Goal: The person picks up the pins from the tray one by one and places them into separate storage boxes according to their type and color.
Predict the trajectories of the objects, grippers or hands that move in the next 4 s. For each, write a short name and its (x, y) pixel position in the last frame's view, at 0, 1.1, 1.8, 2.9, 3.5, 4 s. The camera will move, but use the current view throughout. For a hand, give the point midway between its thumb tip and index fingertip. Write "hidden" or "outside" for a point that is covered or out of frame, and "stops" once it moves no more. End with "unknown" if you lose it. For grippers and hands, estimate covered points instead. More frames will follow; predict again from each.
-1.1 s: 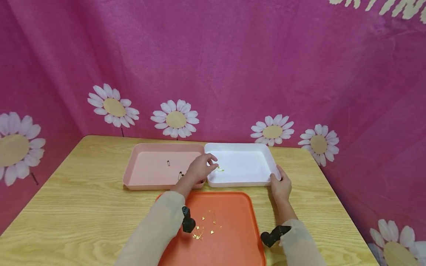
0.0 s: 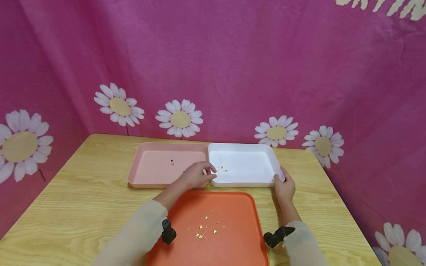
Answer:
small gold safety pin: (198, 236) (198, 236) (198, 236) (198, 211) (205, 192) (210, 180)
left hand: (219, 173) (202, 215) (194, 227) (198, 208) (204, 190) (207, 180)

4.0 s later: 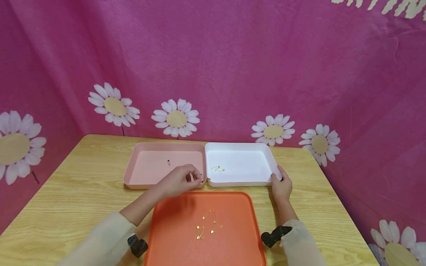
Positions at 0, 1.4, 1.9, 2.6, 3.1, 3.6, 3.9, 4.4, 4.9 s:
small gold safety pin: (206, 180) (218, 161) (220, 158) (224, 156) (220, 171) stops
left hand: (204, 180) (216, 162) (218, 161) (221, 159) (220, 160) (218, 164) (216, 167) (215, 171) (213, 178)

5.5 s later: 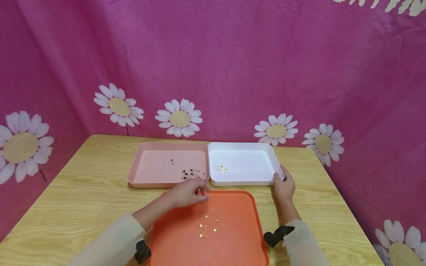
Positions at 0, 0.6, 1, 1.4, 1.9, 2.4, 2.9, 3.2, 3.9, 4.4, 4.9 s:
large gold safety pin: (210, 213) (210, 213) (210, 213) (210, 212) (211, 212) (211, 214) (209, 194) (211, 186) (215, 177) (218, 169) (222, 163)
left hand: (212, 193) (209, 211) (210, 212) (210, 212) (208, 210) (206, 211) (206, 193) (207, 187) (212, 178) (215, 171) (218, 165)

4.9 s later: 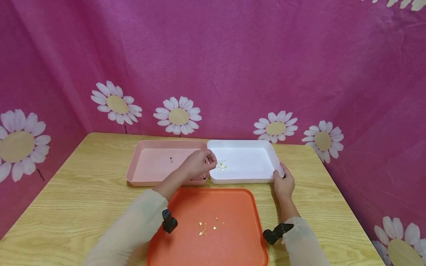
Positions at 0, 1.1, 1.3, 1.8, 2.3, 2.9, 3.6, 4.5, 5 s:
large gold safety pin: (221, 161) (224, 156) (226, 156) (227, 170) stops
left hand: (218, 163) (222, 158) (222, 157) (225, 157) (222, 160) (218, 167) (217, 182) (204, 227) (199, 225)

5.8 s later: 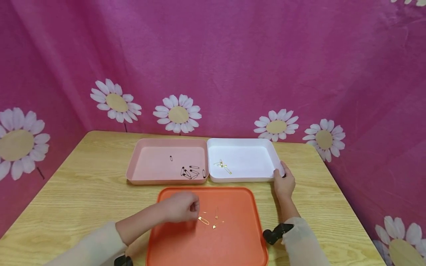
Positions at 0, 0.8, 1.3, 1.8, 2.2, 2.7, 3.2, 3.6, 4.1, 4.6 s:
large gold safety pin: (202, 212) (208, 188) (208, 179) (212, 171) (211, 166) (215, 161) (217, 158) (221, 156) (221, 156) (217, 169)
left hand: (199, 210) (203, 186) (206, 179) (209, 172) (209, 166) (212, 162) (215, 159) (219, 157) stops

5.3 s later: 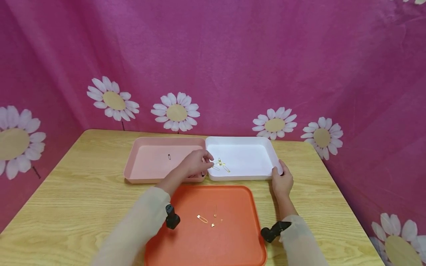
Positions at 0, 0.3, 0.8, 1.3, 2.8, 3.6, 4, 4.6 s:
large gold safety pin: (202, 219) (202, 219) (202, 219) (202, 219) (202, 211) (205, 188) (208, 180) (212, 171)
left hand: (216, 161) (214, 167) (212, 183) (200, 211) (199, 206) (202, 186) (205, 180) (208, 172)

